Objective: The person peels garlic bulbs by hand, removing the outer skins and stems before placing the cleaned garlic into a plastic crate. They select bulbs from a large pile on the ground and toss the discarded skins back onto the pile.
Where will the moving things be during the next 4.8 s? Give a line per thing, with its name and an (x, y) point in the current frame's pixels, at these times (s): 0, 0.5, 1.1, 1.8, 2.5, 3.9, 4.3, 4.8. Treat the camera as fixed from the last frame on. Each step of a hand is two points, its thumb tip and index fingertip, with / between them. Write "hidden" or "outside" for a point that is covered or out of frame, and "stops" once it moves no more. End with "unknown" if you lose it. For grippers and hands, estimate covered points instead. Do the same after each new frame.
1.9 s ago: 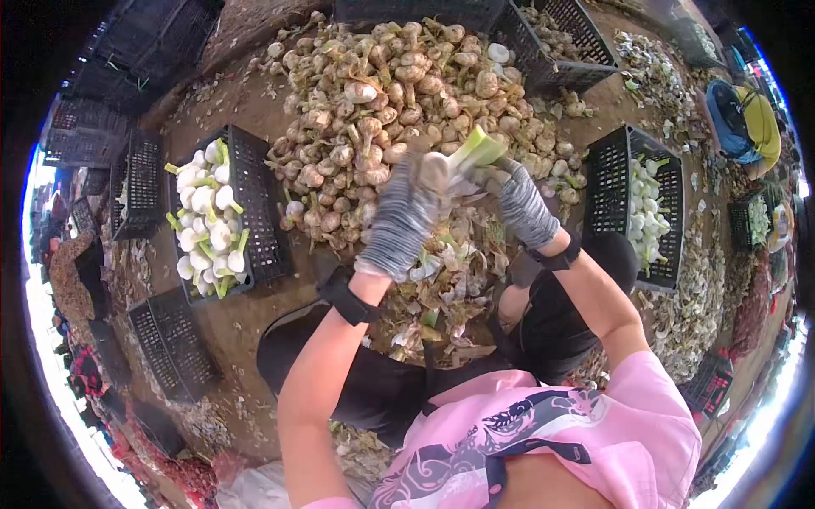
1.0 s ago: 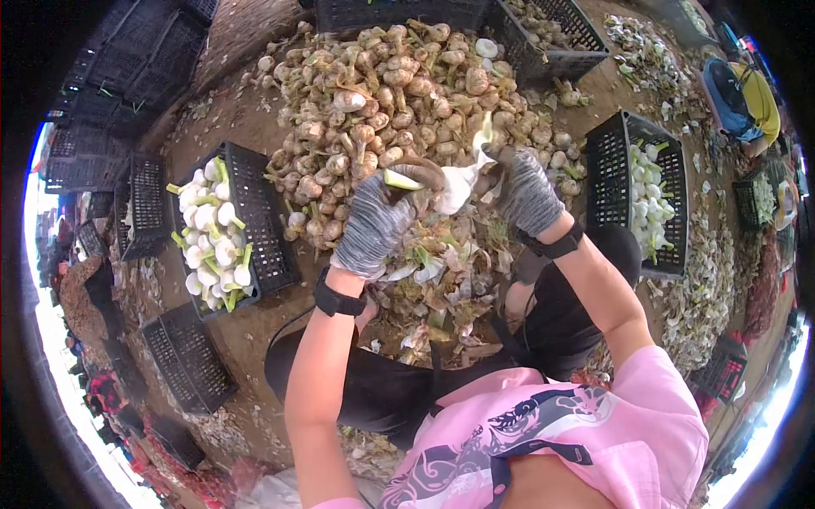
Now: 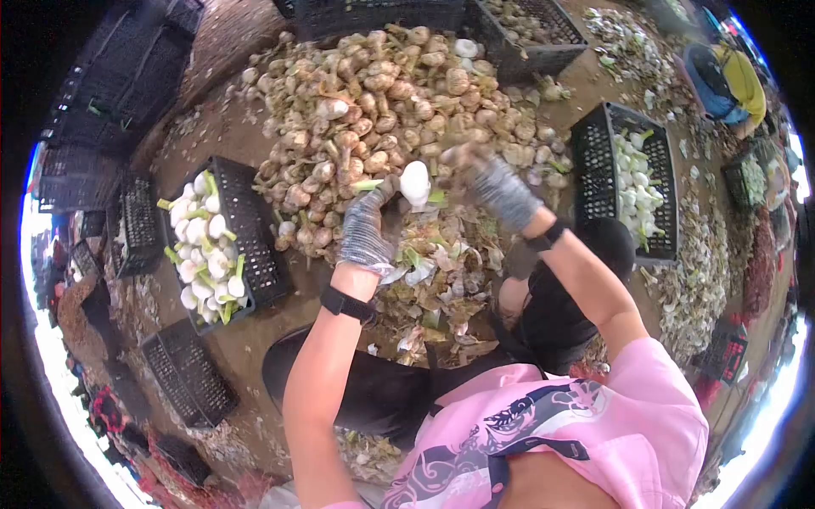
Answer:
garlic bulb with green stem: (414, 182) (435, 101) hidden hidden hidden hidden hidden hidden
garlic bulb with thin stem: hidden hidden (384, 126) (401, 170) (409, 170) (401, 177) (396, 182) (388, 186)
left hand: (389, 181)/(394, 179) (402, 187)/(401, 180) (412, 204)/(410, 195) (416, 188)/(396, 158) (404, 185)/(411, 172) (392, 179)/(387, 156) (372, 189)/(374, 177) (359, 198)/(356, 179)
right hand: (453, 191)/(447, 152) (426, 88)/(420, 86) (390, 143)/(391, 141) (424, 156)/(417, 153) (439, 157)/(434, 154) (438, 178)/(435, 125) (446, 169)/(444, 149) (463, 205)/(456, 193)

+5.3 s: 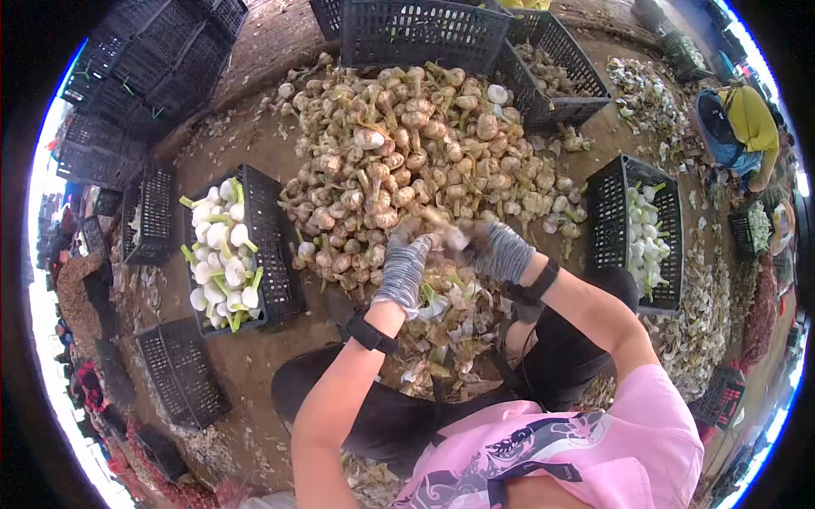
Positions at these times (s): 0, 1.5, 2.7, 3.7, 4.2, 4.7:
garlic bulb with thick green stem: hidden (415, 219) (431, 227) (456, 252) (411, 205) (439, 224)
left hand: (433, 237)/(429, 221) (398, 228)/(389, 212) (395, 217)/(403, 210) (452, 258)/(453, 241) (380, 211)/(383, 205) (413, 217)/(410, 208)
right hand: (462, 226)/(450, 224) (442, 217)/(432, 203) (475, 227)/(473, 212) (501, 196)/(489, 201) (525, 221)/(496, 206) (438, 224)/(426, 206)

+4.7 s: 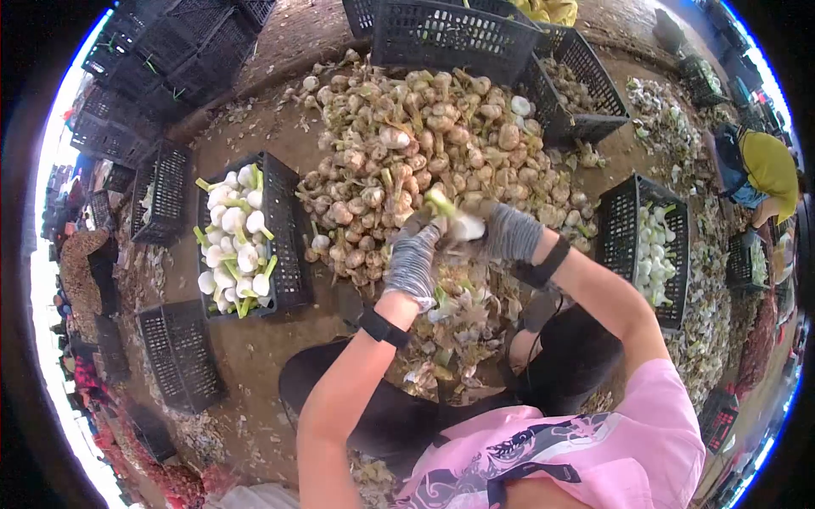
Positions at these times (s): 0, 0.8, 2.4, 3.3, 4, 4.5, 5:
garlic bulb with green stem: hidden (401, 171) (442, 226) (446, 212) (447, 203) (462, 218) hidden
left hand: (441, 217)/(437, 209) (449, 237)/(448, 230) (420, 195)/(416, 190) (421, 213)/(431, 200) (420, 209)/(425, 205) (437, 219)/(435, 208) (463, 236)/(464, 230)
right hand: (462, 226)/(451, 209) (411, 191)/(407, 179) (480, 230)/(471, 215) (482, 235)/(467, 226) (482, 203)/(480, 194) (468, 195)/(452, 195) (421, 97)/(415, 93)

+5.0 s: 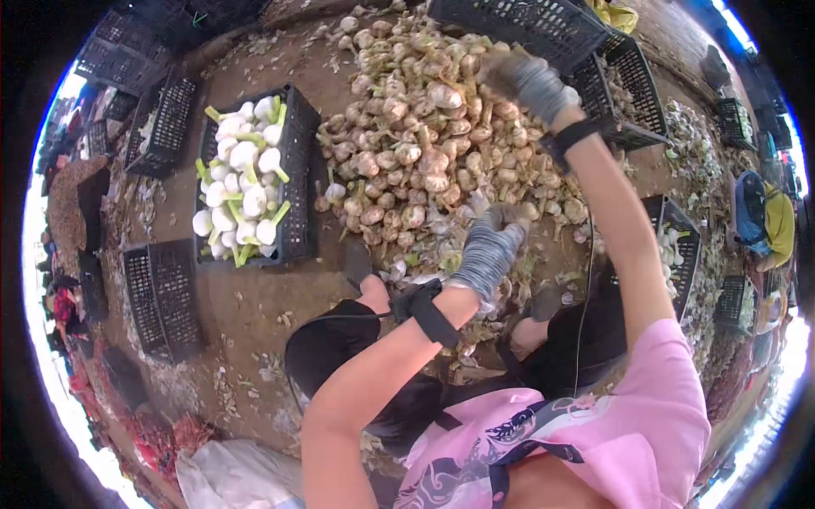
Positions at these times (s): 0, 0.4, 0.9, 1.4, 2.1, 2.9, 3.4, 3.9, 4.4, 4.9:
large garlic bulb with green stem: (433, 160) (439, 178) (513, 182) (499, 199) (535, 222) (502, 182) (513, 189) (540, 112) hidden hidden
left hand: (525, 221)/(525, 215) (497, 200)/(497, 197) (523, 212)/(504, 155) (472, 172)/(489, 190) (533, 215)/(538, 200) (468, 170)/(470, 171) (476, 171)/(480, 173) (486, 177)/(481, 167) (517, 204)/(517, 196) (459, 187)/(444, 181)
right hand: (499, 63)/(490, 56) (436, 154)/(448, 149) (539, 184)/(529, 174) (530, 246)/(529, 221) (583, 195)/(563, 186) (556, 217)/(574, 170) (542, 236)/(542, 223) (553, 97)/(532, 102) (459, 94)/(462, 89) (475, 141)/(479, 136)

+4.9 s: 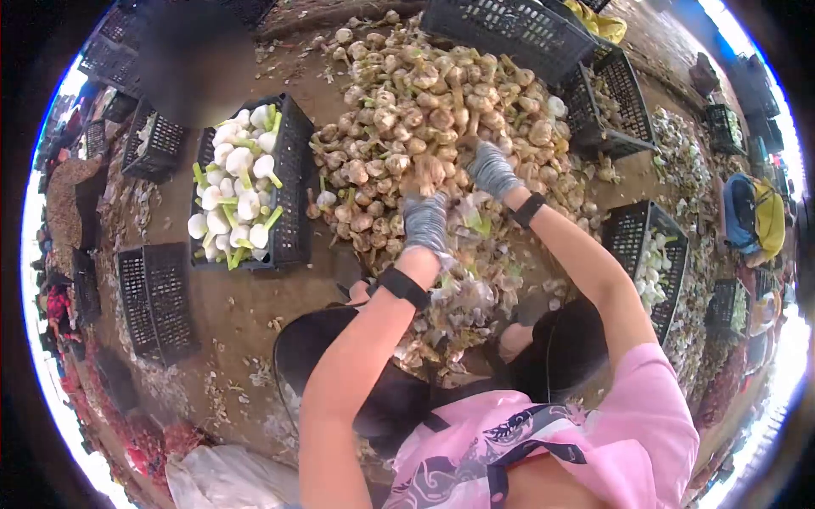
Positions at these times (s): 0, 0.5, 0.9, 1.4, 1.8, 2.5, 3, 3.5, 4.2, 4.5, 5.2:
large garlic bulb with thick stem: hidden hidden (472, 179) (513, 209) (529, 211) (499, 205) (527, 220) (524, 219) (519, 219) (524, 228) (524, 197)
left hand: (443, 192)/(430, 187) (371, 139)/(353, 125) (453, 169)/(413, 141) (521, 238)/(492, 189) (537, 236)/(513, 181) (484, 177)/(494, 205) (532, 209)/(518, 196) (540, 211)/(521, 186) (520, 205)/(519, 193) (504, 185)/(527, 184) (503, 181)/(513, 181)
right hand: (460, 149)/(464, 144) (464, 214)/(463, 206) (481, 176)/(470, 176) (539, 211)/(535, 192) (572, 211)/(555, 204) (537, 240)/(531, 226) (563, 224)/(550, 210) (539, 241)/(538, 216) (581, 215)/(561, 198) (547, 242)/(540, 217) (543, 218)/(530, 204)

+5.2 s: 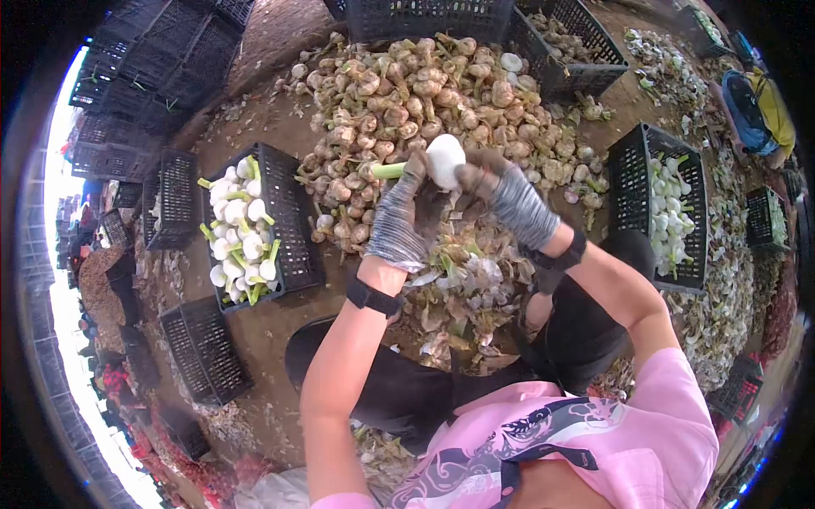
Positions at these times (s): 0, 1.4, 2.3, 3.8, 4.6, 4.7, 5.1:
large garlic bulb with thick stem: (443, 162) (448, 187) (425, 181) hidden hidden hidden hidden
brown-skinned garlic bulb: hidden hidden hidden hidden (393, 169) (392, 165) (425, 170)
left hand: (411, 155)/(430, 151) (431, 163)/(422, 167) (392, 160)/(397, 171) (401, 172)/(395, 167) (323, 172)/(323, 173) (347, 169)/(335, 167) (455, 190)/(417, 150)
right hand: (461, 175)/(460, 166) (480, 181)/(480, 167) (467, 178)/(473, 168) outside (399, 168)/(401, 170) (404, 149)/(395, 158) (460, 163)/(452, 166)

